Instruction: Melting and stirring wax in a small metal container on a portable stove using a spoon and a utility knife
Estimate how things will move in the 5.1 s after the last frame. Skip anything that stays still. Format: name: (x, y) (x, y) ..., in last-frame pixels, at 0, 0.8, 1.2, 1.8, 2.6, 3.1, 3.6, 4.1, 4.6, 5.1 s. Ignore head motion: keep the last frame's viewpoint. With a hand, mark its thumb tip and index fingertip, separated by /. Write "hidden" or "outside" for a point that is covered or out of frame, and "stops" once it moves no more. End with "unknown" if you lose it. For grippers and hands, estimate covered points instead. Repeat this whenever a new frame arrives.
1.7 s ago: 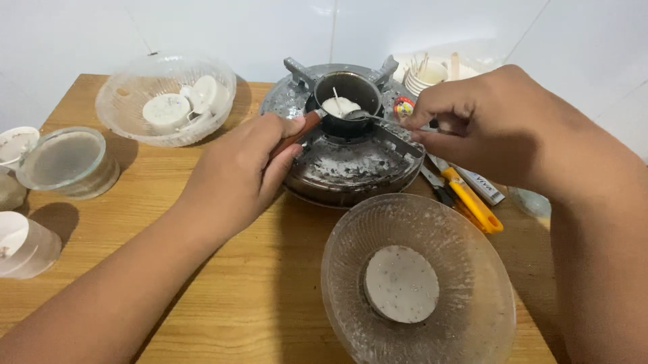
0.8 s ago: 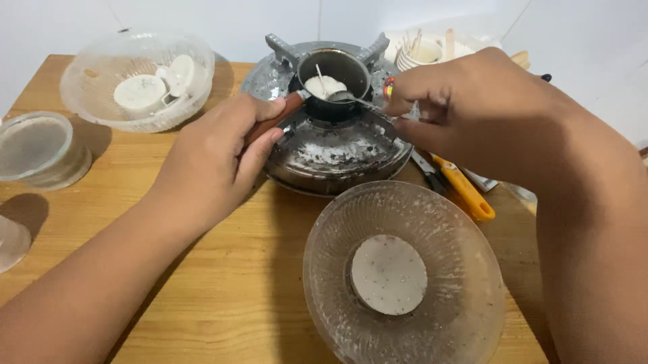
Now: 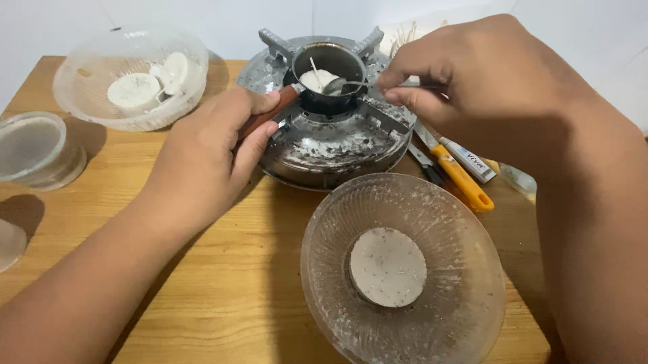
metal spoon: (377, 85) (380, 89) (386, 53) (374, 52) (364, 47) (362, 54) (365, 57) (379, 74) (374, 83) (376, 81)
left hand: (271, 127)/(269, 113) (272, 127)/(269, 115) (270, 125)/(273, 107) (271, 125)/(284, 92) (270, 126)/(274, 107) stops
right hand: (397, 96)/(388, 96) (400, 101)/(391, 98) (423, 63)/(405, 57) (376, 42)/(368, 44) (391, 35)/(371, 57) (388, 44)/(370, 62) (395, 56)/(370, 64) (392, 87)/(387, 76) (389, 90)/(390, 97) (392, 89)/(389, 91)

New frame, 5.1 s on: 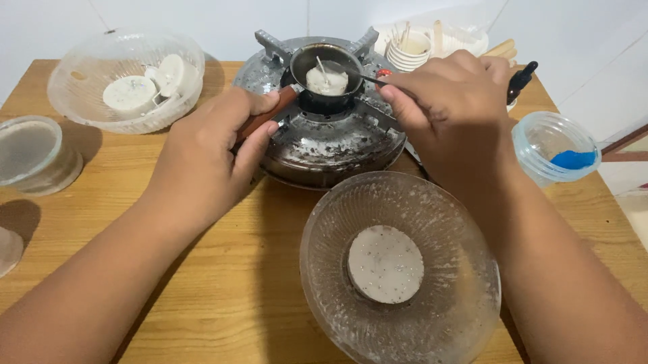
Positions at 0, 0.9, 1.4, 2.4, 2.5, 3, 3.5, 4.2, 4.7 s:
metal spoon: (373, 80) (354, 38) (358, 32) (358, 44) (359, 41) (361, 41) (362, 37) (360, 29) (351, 55)
left hand: (269, 126)/(269, 110) (258, 109)/(267, 77) (256, 102)/(262, 70) (265, 122)/(277, 84) (266, 122)/(277, 84) (265, 120)/(277, 84) (267, 121)/(277, 82) (265, 119)/(277, 80) (267, 122)/(279, 86)
right hand: (389, 87)/(386, 90) (368, 35)/(377, 69) (375, 31)/(378, 56) (380, 39)/(404, 82) (379, 36)/(405, 74) (382, 38)/(393, 76) (381, 32)/(396, 57) (379, 17)/(408, 57) (369, 46)/(387, 75)

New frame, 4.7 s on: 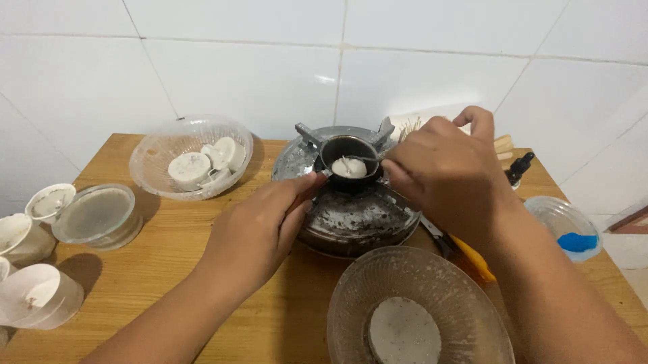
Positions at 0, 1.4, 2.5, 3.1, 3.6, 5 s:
metal spoon: (377, 160) (396, 175) (397, 174) (400, 172) (396, 184) (392, 177)
right hand: (391, 155)/(406, 176) (418, 181)/(410, 185) (420, 182)/(405, 189) (428, 178)/(426, 192) (414, 188)/(415, 199) (411, 187)/(405, 189)

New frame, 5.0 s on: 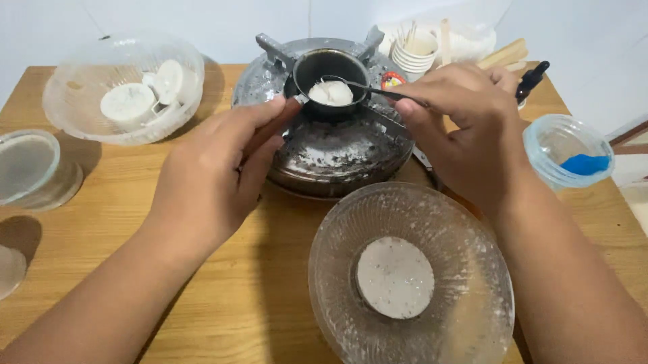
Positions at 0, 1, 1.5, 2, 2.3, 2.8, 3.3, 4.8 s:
metal spoon: (377, 91) (396, 76) (382, 85) (371, 91) (370, 94) (384, 85) (375, 85) hidden
left hand: (275, 138)/(283, 105) (270, 143)/(277, 107) (273, 141)/(275, 102) (274, 147)/(273, 108) (271, 147)/(275, 107) (270, 145)/(273, 106) (272, 141)/(285, 102) (266, 91)/(282, 43)
right hand: (401, 102)/(393, 106) (438, 77)/(418, 86) (406, 91)/(402, 97) (404, 99)/(396, 97) (399, 106)/(398, 115) (420, 87)/(401, 83) (404, 96)/(387, 90) (388, 105)/(399, 109)

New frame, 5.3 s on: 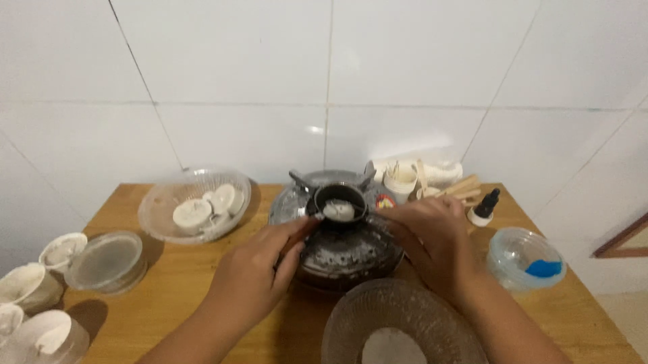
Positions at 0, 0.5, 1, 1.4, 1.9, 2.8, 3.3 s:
metal spoon: (369, 210) (363, 220) (364, 223) (365, 222) (364, 223) (381, 216) (375, 216)
left hand: (297, 249)/(311, 219) (296, 253)/(302, 225) stops
right hand: (387, 225)/(374, 216) (382, 233)/(372, 226) (386, 232)/(374, 223) (386, 230)/(376, 223) (384, 232)/(373, 223) (404, 219)/(396, 221) (396, 223)/(386, 218)

